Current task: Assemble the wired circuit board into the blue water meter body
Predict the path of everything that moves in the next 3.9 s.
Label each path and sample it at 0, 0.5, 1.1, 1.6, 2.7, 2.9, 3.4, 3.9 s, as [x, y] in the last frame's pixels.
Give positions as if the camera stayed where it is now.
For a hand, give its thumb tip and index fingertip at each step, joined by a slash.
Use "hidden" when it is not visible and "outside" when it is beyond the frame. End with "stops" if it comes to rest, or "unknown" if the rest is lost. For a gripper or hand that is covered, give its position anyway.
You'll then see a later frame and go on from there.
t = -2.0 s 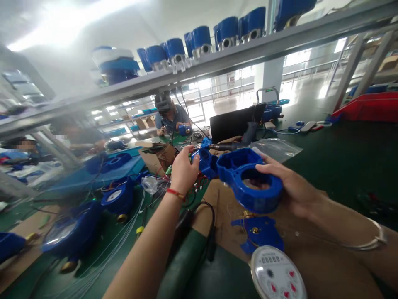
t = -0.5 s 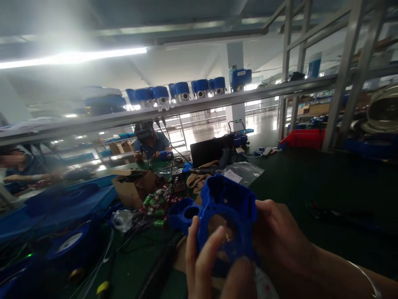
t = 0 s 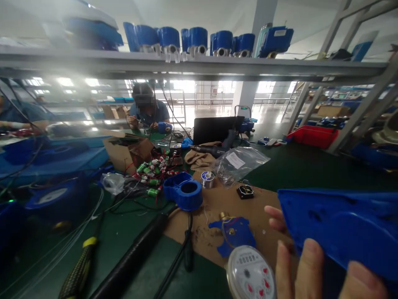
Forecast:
blue plastic meter housing: hidden hidden [259, 217] [253, 214] [257, 208] [258, 207] [255, 209] [251, 211]

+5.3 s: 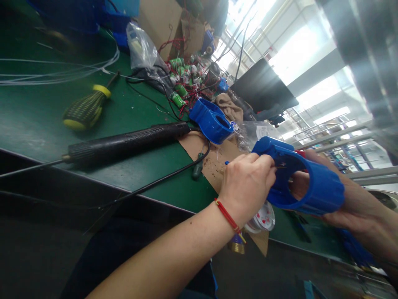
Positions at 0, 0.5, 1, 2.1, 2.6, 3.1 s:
blue plastic meter housing: hidden hidden hidden [300, 182] [293, 174] hidden
left hand: [274, 167]/[270, 170] [272, 176]/[278, 171] [278, 174]/[275, 176] [273, 170]/[271, 176] [272, 168]/[272, 174] [260, 173]/[250, 164]

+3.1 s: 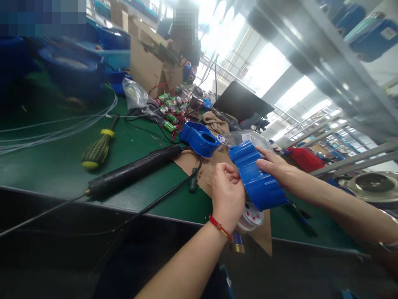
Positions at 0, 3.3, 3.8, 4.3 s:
blue plastic meter housing: hidden [270, 221] [251, 202] [240, 194]
water meter body with dial and brass fittings: [248, 218] [249, 200] [259, 211] [250, 205]

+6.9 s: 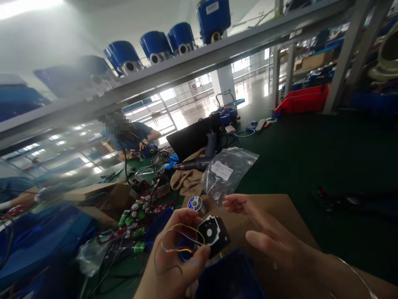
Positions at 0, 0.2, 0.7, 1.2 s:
black square module with colored wires: [213, 234] [212, 231] [218, 229] [229, 227]
left hand: [209, 244]/[198, 218] [211, 240]/[199, 218] [214, 238]/[210, 219] [227, 242]/[221, 216]
right hand: [243, 234]/[228, 201] [243, 230]/[229, 208] [237, 231]/[224, 215] [238, 235]/[225, 203]

